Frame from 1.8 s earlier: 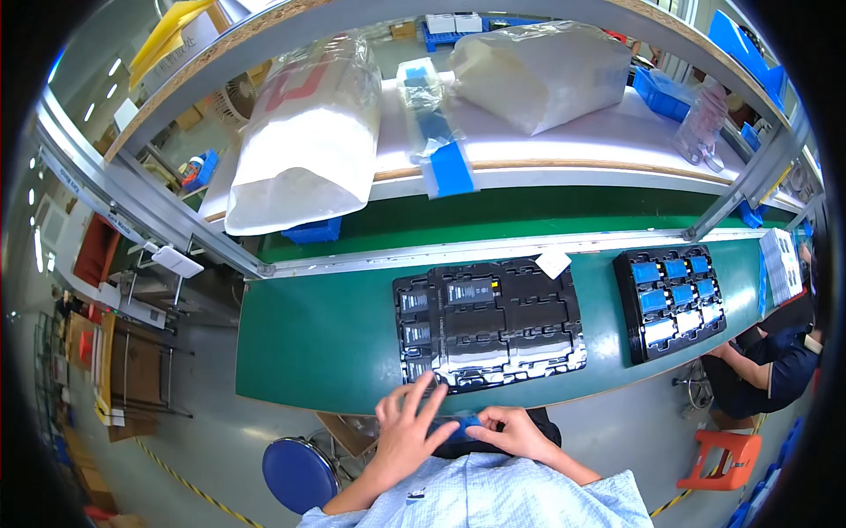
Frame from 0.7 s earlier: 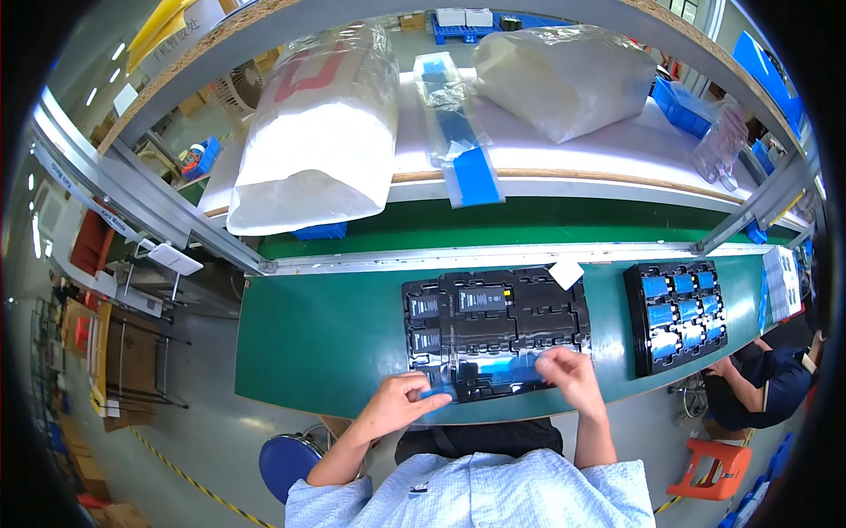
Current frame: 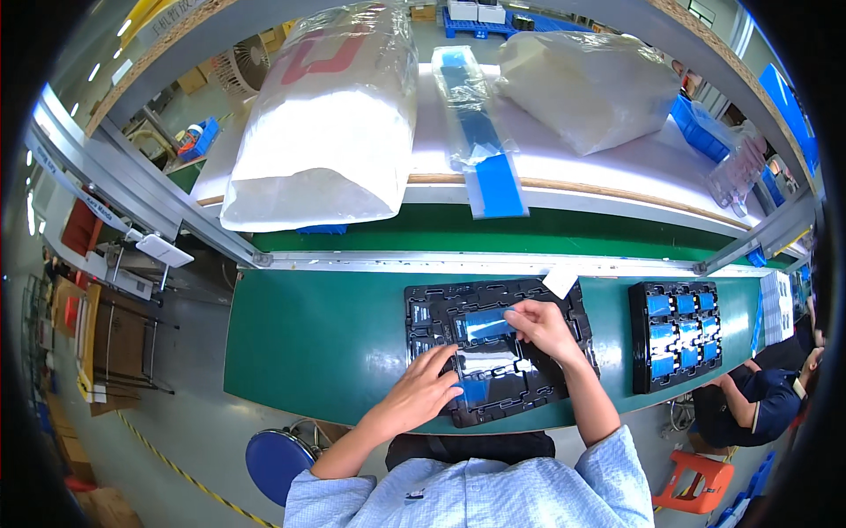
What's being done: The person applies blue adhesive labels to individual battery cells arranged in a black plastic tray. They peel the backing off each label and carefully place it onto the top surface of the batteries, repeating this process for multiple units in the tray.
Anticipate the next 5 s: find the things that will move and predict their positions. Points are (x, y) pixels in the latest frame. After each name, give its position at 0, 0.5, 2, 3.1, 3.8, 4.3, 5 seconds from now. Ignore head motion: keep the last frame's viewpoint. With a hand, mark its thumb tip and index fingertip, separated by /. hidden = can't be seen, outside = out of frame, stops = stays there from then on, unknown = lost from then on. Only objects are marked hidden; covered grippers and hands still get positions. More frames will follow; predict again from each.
black plastic tray, nearly empty: (520, 348) (516, 349) (520, 349) (515, 238) stops
clear backing strip with blue labels: (476, 391) (475, 391) (477, 387) (425, 380) (471, 418) (468, 437) (439, 448)
left hand: (460, 391)/(451, 381) (464, 390)/(451, 384) (463, 386)/(451, 380) (412, 385)/(410, 378) (469, 420)/(460, 412) (467, 432)/(448, 432) (426, 426)/(412, 397)
right hand: (507, 317)/(507, 320) (494, 316)/(496, 320) (520, 305)/(532, 297) (578, 218)/(566, 220) (490, 415)/(483, 410) (492, 435)/(494, 431) (473, 390)/(475, 392)

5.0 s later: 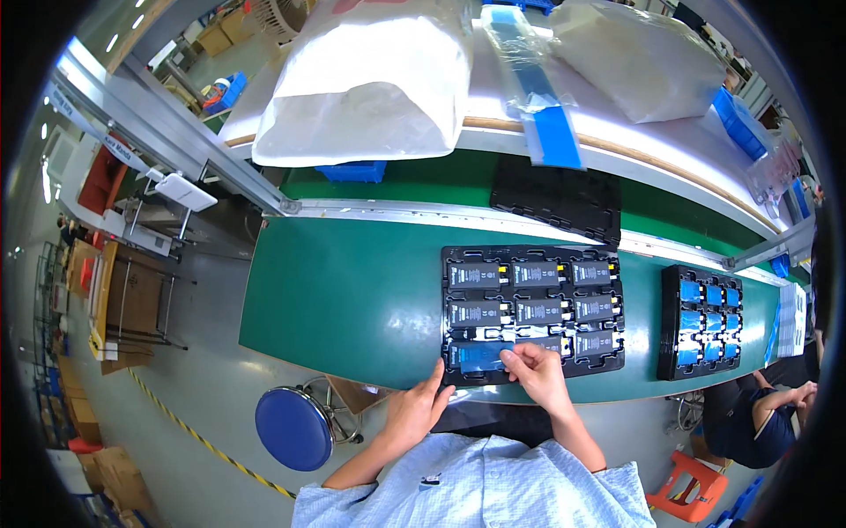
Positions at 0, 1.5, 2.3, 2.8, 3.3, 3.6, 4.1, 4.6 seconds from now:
clear backing strip with blue labels: (463, 414) (466, 413) (457, 415) (464, 421) (373, 393) hidden hidden hidden
left hand: (451, 390)/(440, 358) (453, 394)/(446, 360) (453, 394)/(456, 366) (435, 407)/(438, 382) (350, 385)/(351, 385) (346, 353)/(352, 351) (416, 428)/(430, 407) (537, 126)/(519, 74)
right hand: (504, 355)/(505, 358) (493, 359)/(495, 360) (489, 358)/(498, 357) (514, 344)/(527, 351) (623, 324)/(625, 337) (628, 308)/(633, 317) (556, 149)/(557, 143) (556, 111)/(553, 118)

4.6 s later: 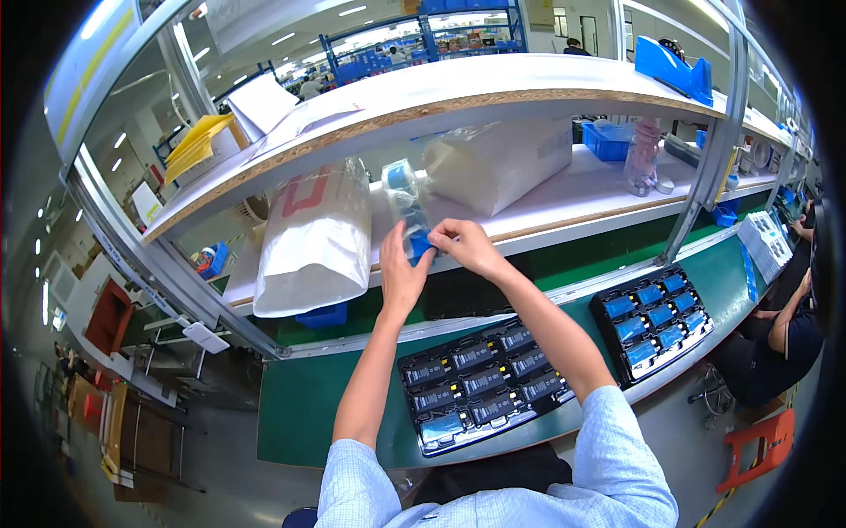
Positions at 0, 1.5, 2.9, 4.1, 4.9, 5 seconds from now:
clear backing strip with blue labels: (419, 242) (490, 436) (435, 451) stops
blue adhesive label: hidden hidden (484, 421) (433, 402) stops
left hand: (427, 252)/(402, 222) (486, 444)/(482, 417) (415, 439)/(413, 444) (428, 439)/(415, 417) stops
right hand: (431, 238)/(435, 242) (516, 427)/(515, 432) (505, 416)/(505, 420) (453, 397)/(457, 398) (447, 402)/(455, 389) (450, 400)/(462, 383)

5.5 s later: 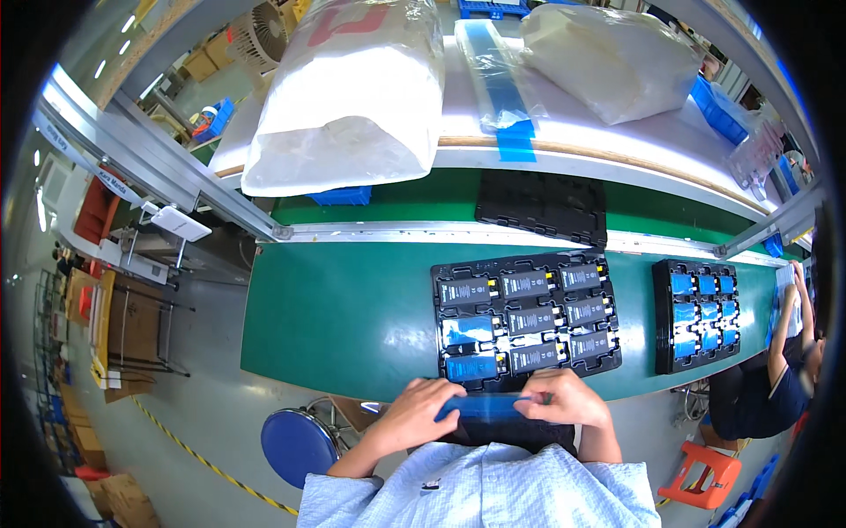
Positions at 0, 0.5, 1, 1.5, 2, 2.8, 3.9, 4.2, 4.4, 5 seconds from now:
clear backing strip with blue labels: (484, 407) (477, 396) (473, 398) (437, 376) (457, 388) (448, 378) (494, 397) (510, 404) (495, 399) (484, 384)
blue adhesive label: hidden hidden hidden (549, 293) (470, 297) (462, 303) stops
left hand: (460, 412)/(461, 395) (482, 387)/(488, 374) (476, 398)/(471, 389) (434, 347)/(428, 328) (454, 365)/(442, 339) (447, 346)/(437, 328) (474, 401)/(481, 377) (487, 387)/(494, 379) (493, 387)/(501, 377) (470, 356)/(458, 360)
right hand: (518, 410)/(524, 401) (492, 403)/(497, 397) (497, 404)/(496, 398) (569, 301)/(567, 301) (491, 299)/(491, 301) (483, 306)/(486, 307) (513, 399)/(517, 395) (518, 400)/(515, 390) (504, 397)/(513, 395) (563, 354)/(562, 354)

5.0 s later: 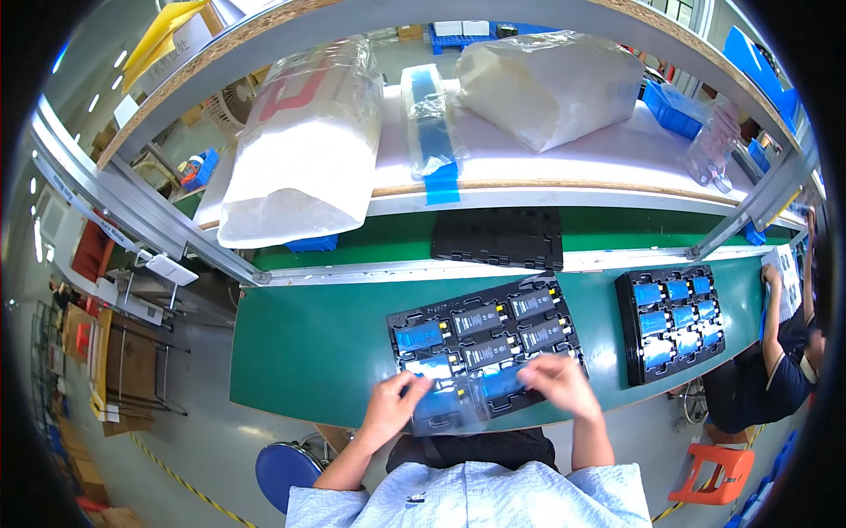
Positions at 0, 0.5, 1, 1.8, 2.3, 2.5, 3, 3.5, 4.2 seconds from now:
clear backing strip with blue labels: (446, 408) (473, 412) (472, 413) (470, 416) (477, 445) (481, 400) (472, 415) (474, 443) (422, 431)
blue adhesive label: (502, 381) (479, 318) stops
left hand: (429, 382)/(420, 387) (457, 362)/(451, 345) (460, 358)/(451, 342) (463, 353)/(461, 337) (483, 431)/(506, 429) (478, 402)/(483, 380) (477, 421)/(479, 407) (477, 435)/(476, 434) (415, 390)/(427, 385)
right hand: (521, 375)/(522, 375) (494, 312)/(497, 316) (492, 314)/(496, 318) (487, 317)/(494, 306) (481, 427)/(477, 425) (489, 415)/(489, 414) (483, 431)/(485, 420) (494, 436)/(492, 430) (522, 348)/(522, 352)

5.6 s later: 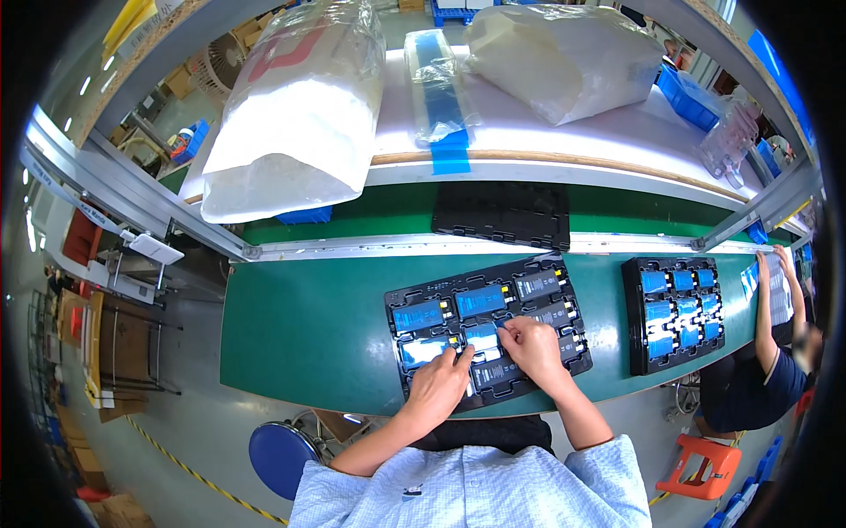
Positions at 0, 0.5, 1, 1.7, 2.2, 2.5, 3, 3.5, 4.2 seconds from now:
clear backing strip with blue labels: hidden (474, 419) (362, 437) (363, 409) hidden hidden hidden hidden hidden
clear backing strip with blue labels: hidden hidden hidden hidden (453, 143) (447, 130) (451, 132) (485, 251) (481, 394)
left hand: (465, 372)/(470, 348) (475, 426)/(478, 403) (363, 426)/(364, 427) (321, 379)/(332, 376) (415, 421)/(424, 408) (454, 173)/(440, 134) (456, 144)/(453, 124) (440, 143)/(437, 136) (485, 348)/(501, 338)
right hand: (501, 331)/(511, 325) (485, 429)/(486, 421) (518, 370)/(524, 371) (509, 204)/(522, 193) (457, 123)/(466, 121) (455, 147)/(458, 130) (466, 137)/(465, 126) (540, 355)/(545, 349) (529, 352)/(527, 360)

